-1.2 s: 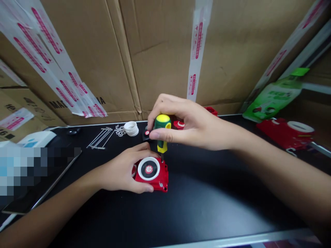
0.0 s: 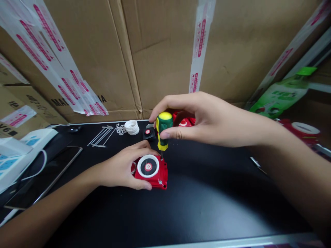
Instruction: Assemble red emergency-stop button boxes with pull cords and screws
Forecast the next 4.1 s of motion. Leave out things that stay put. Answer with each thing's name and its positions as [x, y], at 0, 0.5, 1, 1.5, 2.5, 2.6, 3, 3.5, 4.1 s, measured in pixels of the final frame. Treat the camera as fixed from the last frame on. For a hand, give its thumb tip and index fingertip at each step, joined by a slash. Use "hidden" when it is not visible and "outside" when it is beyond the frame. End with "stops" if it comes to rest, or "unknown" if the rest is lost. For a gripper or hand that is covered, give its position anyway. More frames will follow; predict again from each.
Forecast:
right hand: [162, 136]/[152, 125] [151, 129]/[176, 126] [157, 126]/[172, 130] [150, 129]/[166, 123] [166, 127]/[148, 126] [160, 134]/[153, 121] [151, 129]/[163, 120] [173, 124]/[152, 125] [152, 125]/[155, 113]

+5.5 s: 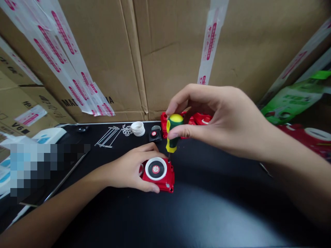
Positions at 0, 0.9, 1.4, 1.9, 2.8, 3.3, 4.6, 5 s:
red button box with white ring: [156, 174] [157, 174] [157, 174] [157, 174] [157, 173] [153, 175] [155, 184] [157, 183]
left hand: [159, 194]/[169, 163] [160, 194]/[168, 164] [160, 193]/[168, 162] [161, 195]/[169, 163] [160, 195]/[169, 162] [160, 196]/[168, 162] [162, 205]/[171, 173] [162, 205]/[172, 172]
right hand: [170, 134]/[172, 119] [160, 133]/[165, 108] [181, 133]/[157, 124] [185, 130]/[168, 124] [176, 130]/[168, 125] [175, 134]/[168, 126] [181, 141]/[171, 143] [176, 142]/[169, 141]

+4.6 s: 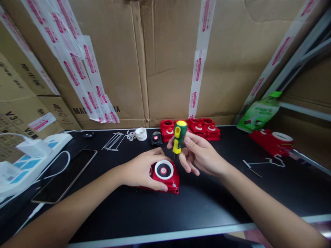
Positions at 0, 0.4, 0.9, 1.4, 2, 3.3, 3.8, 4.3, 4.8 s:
green and yellow screwdriver: [178, 141] [177, 139] [179, 137] [179, 137] [175, 140] [204, 134] [210, 126] [210, 126] [217, 124]
small silver screw: hidden hidden hidden hidden hidden [184, 164] [175, 148] [174, 147] [139, 127]
left hand: [168, 192]/[174, 168] [168, 193]/[174, 168] [168, 193]/[174, 167] [169, 193]/[173, 168] [168, 193]/[175, 166] [169, 195]/[175, 167] [165, 174]/[178, 160] [164, 171]/[177, 153] [139, 132]/[141, 130]
right hand: [182, 137]/[174, 141] [179, 139]/[173, 140] [176, 144]/[177, 141] [173, 144]/[176, 142] [176, 143]/[172, 144] [196, 137]/[196, 134] [205, 129]/[205, 126] [203, 130]/[203, 126] [209, 127]/[209, 123]

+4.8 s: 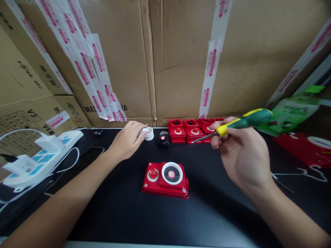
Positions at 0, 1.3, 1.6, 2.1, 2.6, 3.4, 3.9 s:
green and yellow screwdriver: [235, 125] [220, 130] [211, 142] [197, 148] [196, 148] [197, 141] [197, 141]
red button box with white ring: [166, 180] [166, 180] [167, 180] [168, 167] [167, 166] stops
left hand: [145, 131]/[147, 129] [158, 152]/[163, 151] [167, 201]/[179, 167] [169, 174]/[174, 162] [167, 171]/[172, 160] stops
right hand: [225, 129]/[226, 124] [209, 134]/[208, 129] [204, 136]/[197, 143] [191, 145]/[188, 151] [189, 147]/[185, 153] [190, 136]/[191, 145] [190, 136]/[190, 144]

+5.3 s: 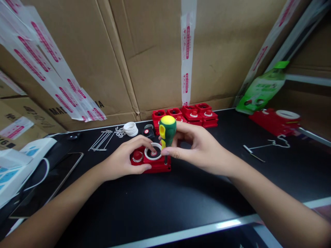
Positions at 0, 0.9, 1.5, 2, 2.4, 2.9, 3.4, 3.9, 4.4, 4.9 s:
green and yellow screwdriver: [167, 137] [166, 137] [168, 136] [175, 134] [175, 136] [175, 142] [177, 144] [178, 144] [179, 140] [177, 137]
red button box with white ring: [150, 160] [150, 159] [151, 158] [153, 158] [154, 158] [154, 163] [160, 171] [159, 168] [157, 166] [156, 166]
left hand: [150, 165]/[153, 154] [152, 171]/[154, 153] [150, 168]/[153, 148] [155, 167]/[155, 151] [156, 168]/[157, 151] [155, 175]/[158, 158] [160, 182]/[165, 164] [161, 181]/[163, 162] [159, 178]/[160, 162] [158, 179]/[161, 160]
right hand: [160, 154]/[163, 142] [157, 158]/[163, 146] [159, 154]/[162, 146] [160, 146]/[169, 134] [164, 143]/[175, 134] [169, 147]/[169, 136] [165, 161]/[170, 137] [162, 159]/[172, 139] [163, 152]/[172, 135] [164, 142]/[175, 135]

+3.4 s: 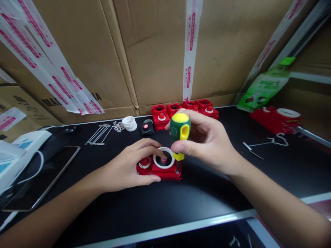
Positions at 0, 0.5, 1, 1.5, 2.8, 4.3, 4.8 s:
green and yellow screwdriver: [179, 138] [182, 138] [182, 134] [179, 131] [171, 133] [170, 130] [174, 128]
red button box with white ring: [159, 166] [159, 163] [156, 161] [155, 161] [152, 160] [151, 155] [151, 155]
left hand: [159, 177]/[165, 159] [160, 176]/[163, 158] [158, 173]/[160, 157] [157, 174]/[161, 156] [155, 173]/[159, 153] [153, 166]/[156, 149] [152, 165]/[155, 150]
right hand: [167, 155]/[172, 131] [164, 153]/[174, 133] [165, 146]/[174, 129] [165, 136]/[177, 130] [170, 130]/[161, 122] [161, 139]/[167, 119] [165, 138]/[174, 119]

